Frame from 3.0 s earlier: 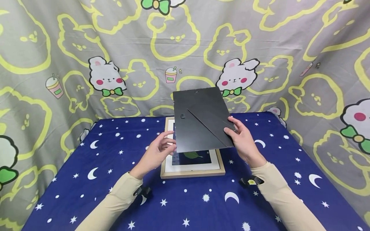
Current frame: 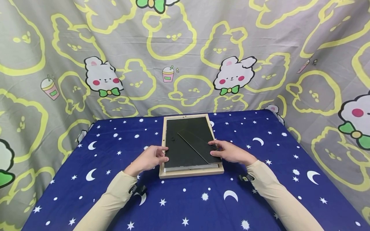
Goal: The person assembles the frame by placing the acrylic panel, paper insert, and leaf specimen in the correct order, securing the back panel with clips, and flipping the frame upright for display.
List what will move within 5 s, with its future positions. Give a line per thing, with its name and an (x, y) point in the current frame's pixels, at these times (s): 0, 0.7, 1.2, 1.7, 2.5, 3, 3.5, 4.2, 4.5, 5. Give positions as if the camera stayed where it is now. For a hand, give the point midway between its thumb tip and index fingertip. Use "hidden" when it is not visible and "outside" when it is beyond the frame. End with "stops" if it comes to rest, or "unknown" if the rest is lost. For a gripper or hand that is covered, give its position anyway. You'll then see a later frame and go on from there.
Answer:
right hand: (209, 149) (210, 150) (212, 152) (212, 153) (209, 152) (210, 150) (215, 145) (216, 152) (217, 151) (209, 128)

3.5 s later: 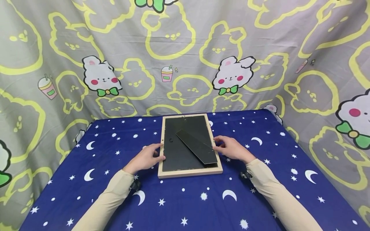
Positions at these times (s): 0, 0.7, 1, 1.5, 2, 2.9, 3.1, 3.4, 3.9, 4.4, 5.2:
right hand: (214, 145) (215, 151) (216, 151) (208, 128) (196, 122) (186, 123) (185, 122) (185, 121) (184, 122) (185, 121) (201, 119)

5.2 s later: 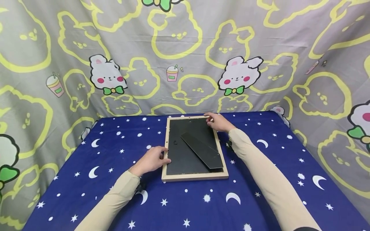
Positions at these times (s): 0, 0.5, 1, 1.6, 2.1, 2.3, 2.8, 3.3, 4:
left hand: (169, 157) (169, 156) (164, 141) (169, 143) stops
right hand: (206, 119) (216, 129) (214, 135) stops

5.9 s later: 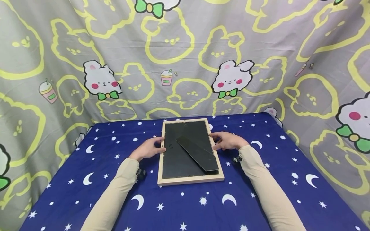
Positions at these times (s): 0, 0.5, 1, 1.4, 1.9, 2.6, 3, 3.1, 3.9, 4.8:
left hand: (164, 144) (164, 144) (165, 144) (165, 144) (165, 143) (163, 154) stops
right hand: (211, 143) (211, 143) (211, 142) (211, 142) (212, 146) (215, 151) stops

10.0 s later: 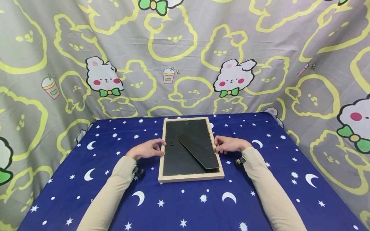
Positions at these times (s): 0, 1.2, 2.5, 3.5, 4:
right hand: (217, 149) (217, 150) (217, 150) (199, 163) (195, 168)

